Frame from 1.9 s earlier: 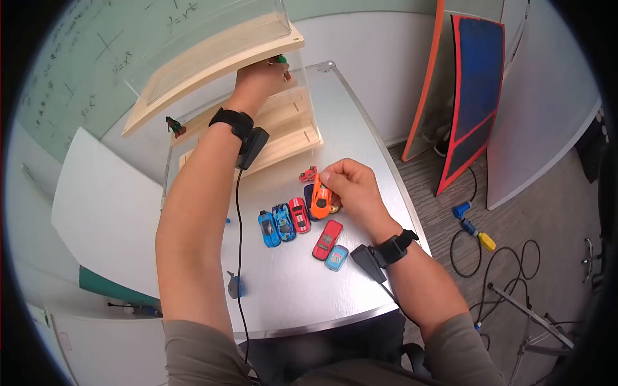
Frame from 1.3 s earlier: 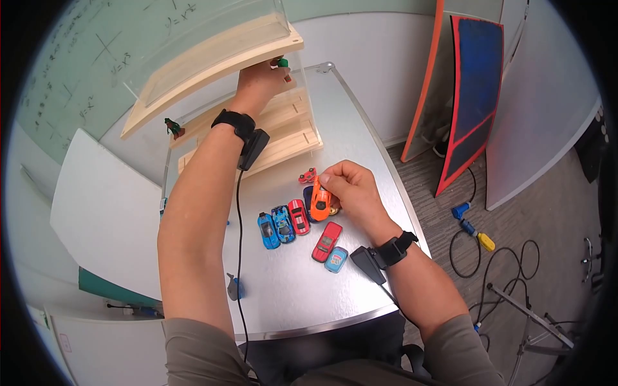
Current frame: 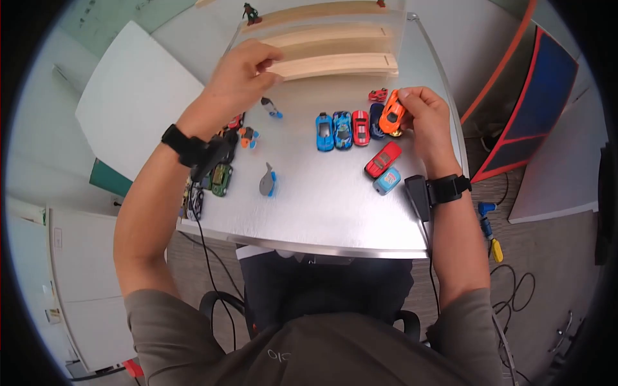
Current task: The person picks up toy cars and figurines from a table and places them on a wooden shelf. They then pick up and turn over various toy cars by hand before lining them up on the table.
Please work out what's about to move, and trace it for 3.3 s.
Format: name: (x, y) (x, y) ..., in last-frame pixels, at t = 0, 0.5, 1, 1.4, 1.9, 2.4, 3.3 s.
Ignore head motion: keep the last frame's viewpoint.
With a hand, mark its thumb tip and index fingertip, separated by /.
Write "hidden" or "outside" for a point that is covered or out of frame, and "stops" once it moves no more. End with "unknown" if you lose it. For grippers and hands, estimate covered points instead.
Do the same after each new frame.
orange and gray figurine with blue feet: (248, 137) (248, 137) (249, 139) (248, 139) (236, 65) (250, 42) (252, 43)
left hand: (276, 77)/(279, 59) (233, 152)/(241, 129) (243, 146)/(247, 124) (247, 146)/(248, 130) (234, 68)/(234, 52) (249, 41)/(250, 31) (248, 43)/(255, 31)

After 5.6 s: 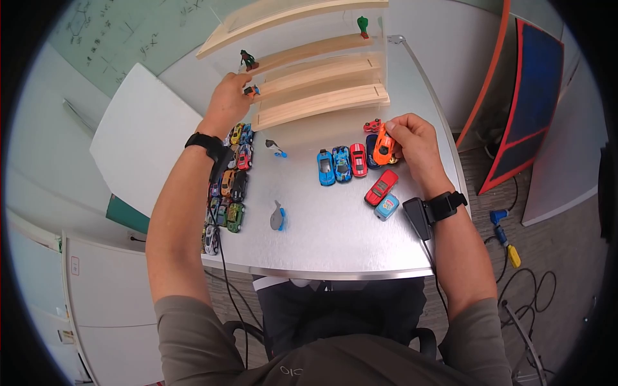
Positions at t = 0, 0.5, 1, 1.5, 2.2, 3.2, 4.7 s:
gray figurine with black head and blue feet: (276, 149) (276, 149) (276, 149) (276, 149) (276, 149) (276, 149) (346, 62)
left hand: (247, 94)/(251, 76) (256, 97)/(245, 103) (246, 89)/(237, 94) (246, 91)/(240, 94) (253, 95)/(242, 95) (235, 105)/(232, 99) (341, 55)/(335, 50)

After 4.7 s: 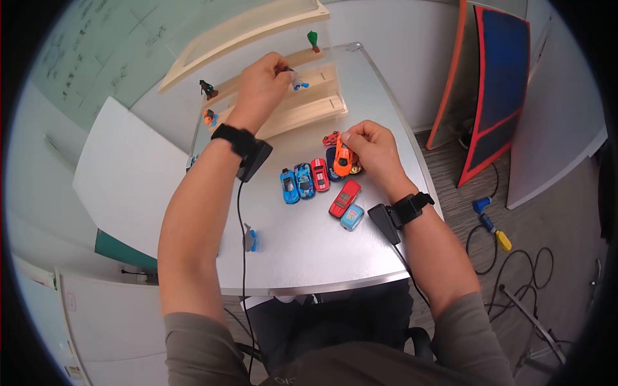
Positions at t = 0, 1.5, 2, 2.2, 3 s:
gray figurine with black head and blue feet: (297, 80) (321, 69) stops
left hand: (291, 74)/(285, 70) (321, 65)/(311, 56) (314, 69)/(298, 57) (273, 140)/(266, 121) (244, 254)/(248, 236)

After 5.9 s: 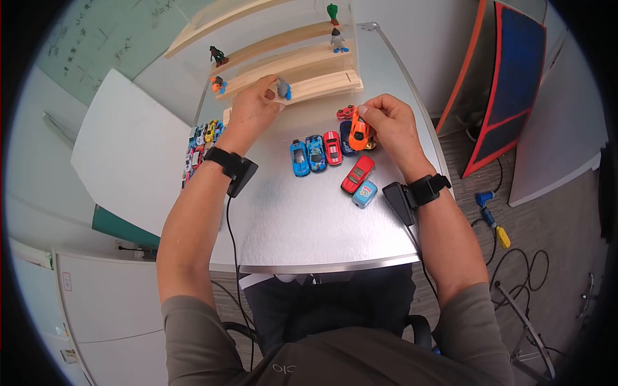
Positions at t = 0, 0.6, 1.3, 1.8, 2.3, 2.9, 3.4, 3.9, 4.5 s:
gray dolphin-like figurine with blue feet: (283, 90) (278, 93) (228, 113) stops
left hand: (277, 106)/(275, 78) (277, 100)/(279, 86) (226, 119)/(227, 105) (230, 121)/(227, 103) (227, 124)/(224, 103) (230, 121)/(229, 104) (227, 121)/(228, 103) (228, 123)/(224, 100) (313, 144)/(312, 115)

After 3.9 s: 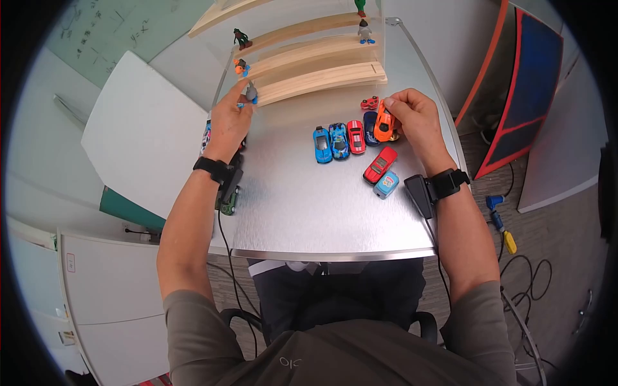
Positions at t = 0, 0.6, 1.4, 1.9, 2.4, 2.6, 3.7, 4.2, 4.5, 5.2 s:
orange toy sports car: (384, 122) (384, 121) (356, 136) (345, 127) (344, 115) (343, 115) (337, 117) (336, 117) (339, 110) (341, 111)
left hand: (251, 106)/(247, 82) (341, 130)/(342, 101) (358, 146)/(354, 113) (345, 131)/(343, 110) (336, 122)/(340, 101) (336, 123)/(340, 100) (331, 123)/(338, 102) (336, 124)/(336, 105) (341, 129)/(338, 100) (342, 129)/(338, 101)
right hand: (387, 100)/(387, 105) (386, 97)/(386, 103) (362, 112)/(359, 118) (357, 124)/(354, 121) (350, 134)/(351, 122) (349, 137)/(351, 124) (347, 142)/(346, 124) (346, 140)/(353, 137) (351, 128)/(353, 133) (352, 128)/(357, 130)

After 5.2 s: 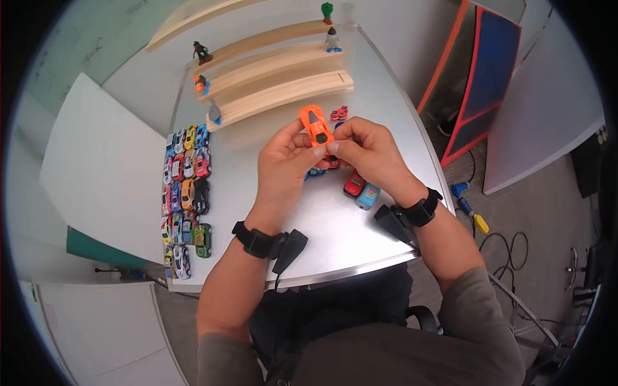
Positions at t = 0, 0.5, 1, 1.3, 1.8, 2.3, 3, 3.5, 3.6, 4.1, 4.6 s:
orange toy sports car: (317, 127) (318, 125) (321, 124) (322, 123) (321, 123) (322, 124) (325, 122) (326, 123) (326, 123) (328, 125) (336, 128)
left hand: (321, 146)/(312, 116) (321, 145)/(317, 121) (321, 144)/(319, 127) (320, 144)/(320, 130) (320, 143)/(320, 132) (317, 144)/(315, 127) (324, 146)/(323, 134) (324, 145)/(323, 134) (324, 146)/(323, 135) (328, 147)/(326, 137) (336, 156)/(334, 143)
right hand: (331, 145)/(335, 146) (331, 141)/(333, 146) (330, 141)/(336, 152) (330, 141)/(337, 153) (330, 143)/(335, 145) (330, 146)/(335, 149) (333, 142)/(333, 138) (334, 143)/(333, 141) (334, 141)/(334, 140) (336, 136)/(335, 135) (334, 136)/(333, 127)

